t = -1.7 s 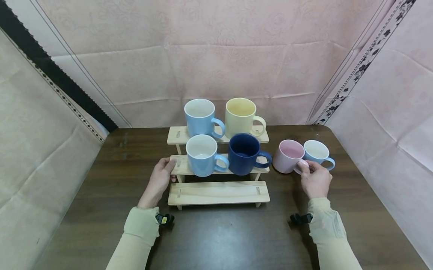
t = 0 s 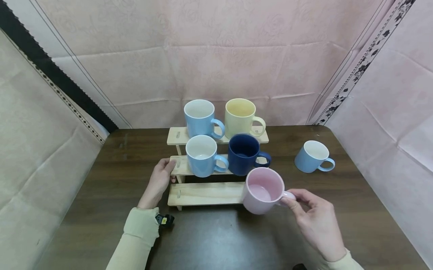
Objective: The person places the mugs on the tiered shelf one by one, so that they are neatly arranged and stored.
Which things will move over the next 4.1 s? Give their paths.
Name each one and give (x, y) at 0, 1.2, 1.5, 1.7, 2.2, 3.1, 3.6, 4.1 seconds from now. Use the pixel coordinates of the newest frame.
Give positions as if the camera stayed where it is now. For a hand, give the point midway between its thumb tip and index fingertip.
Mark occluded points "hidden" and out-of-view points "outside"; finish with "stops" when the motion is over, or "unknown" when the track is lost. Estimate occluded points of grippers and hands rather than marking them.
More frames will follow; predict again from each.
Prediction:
pink mug: (262, 191) (201, 191) stops
right hand: (280, 196) (214, 196) (213, 198) (213, 198) (213, 199) (273, 183) (334, 157) (334, 157)

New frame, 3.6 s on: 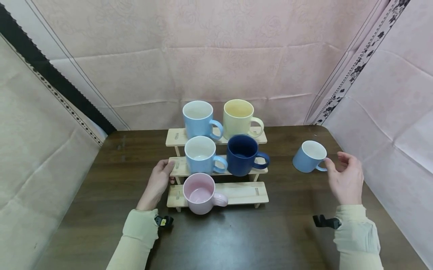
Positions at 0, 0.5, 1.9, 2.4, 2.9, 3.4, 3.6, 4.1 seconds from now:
light blue mug with white interior: (310, 156) (310, 156) (308, 156) (309, 159) (311, 162) (313, 169) (310, 172) (296, 185)
right hand: (332, 156) (332, 157) (320, 164) (321, 167) (325, 171) (329, 179) (327, 182) (313, 196)

